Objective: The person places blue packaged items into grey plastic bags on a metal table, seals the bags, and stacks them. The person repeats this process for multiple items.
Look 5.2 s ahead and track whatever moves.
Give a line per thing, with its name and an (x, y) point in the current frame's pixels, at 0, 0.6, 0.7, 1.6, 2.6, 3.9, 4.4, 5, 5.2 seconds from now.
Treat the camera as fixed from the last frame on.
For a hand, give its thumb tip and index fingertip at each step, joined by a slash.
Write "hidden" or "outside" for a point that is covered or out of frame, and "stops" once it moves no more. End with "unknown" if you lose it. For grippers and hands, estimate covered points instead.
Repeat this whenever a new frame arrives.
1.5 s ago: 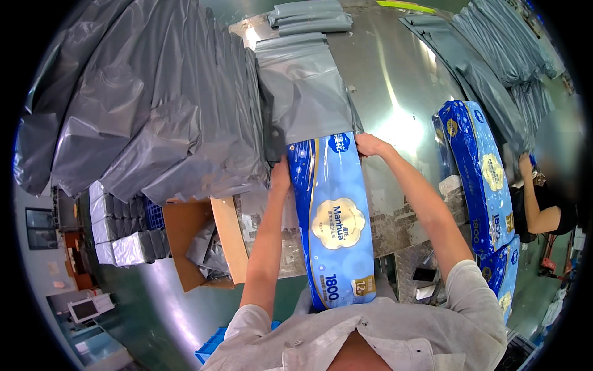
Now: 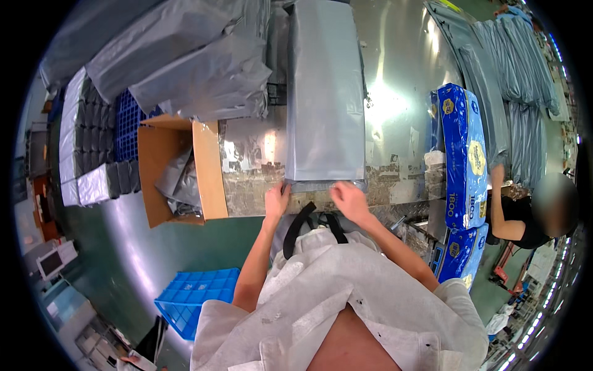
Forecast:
grey plastic mailer bag: (325, 97) (324, 107) (325, 110) (322, 111) (323, 111) (334, 99) (322, 104) (322, 89) (322, 89)
left hand: (288, 186)/(284, 188) (294, 190)/(287, 197) (320, 191)/(313, 192) (353, 180)/(355, 180) (339, 197)/(338, 200) (178, 206)/(176, 204) (165, 173)/(158, 175) (306, 158)/(314, 151) (283, 169)/(297, 164)
right hand: (333, 190)/(338, 188) (350, 183)/(358, 174) (364, 177)/(374, 175) (361, 176)/(357, 178) (366, 175)/(365, 177) (373, 180)/(373, 178) (341, 169)/(333, 160) (340, 164)/(331, 156) (358, 171)/(346, 164)

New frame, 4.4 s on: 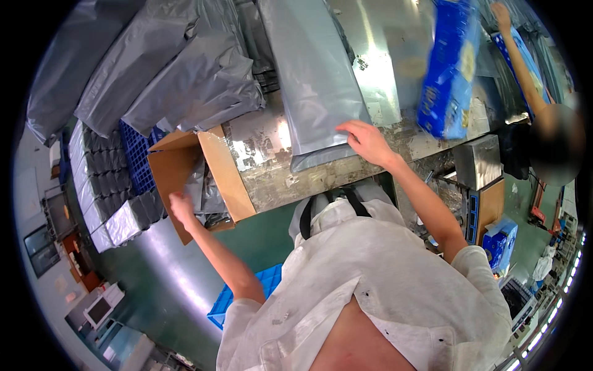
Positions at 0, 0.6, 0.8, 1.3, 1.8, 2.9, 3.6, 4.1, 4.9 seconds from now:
grey plastic mailer bag: (313, 79) (311, 65) (311, 65) (313, 58) (309, 57) (308, 44) outside (66, 325) (111, 263)
left hand: (185, 191)/(179, 194) (316, 136)/(322, 127) (297, 152)/(309, 144) (286, 154)/(289, 143) (281, 125)/(279, 126) (292, 90)/(291, 88) (384, 95)/outside unknown
right hand: (352, 136)/(341, 129) (352, 133)/(340, 127) (372, 135)/(358, 132) (385, 126)/(377, 121) (371, 97)/(378, 103) (352, 88)/(349, 81) (453, 114)/(447, 82) (250, 300)/(176, 233) (141, 289)/(119, 265)

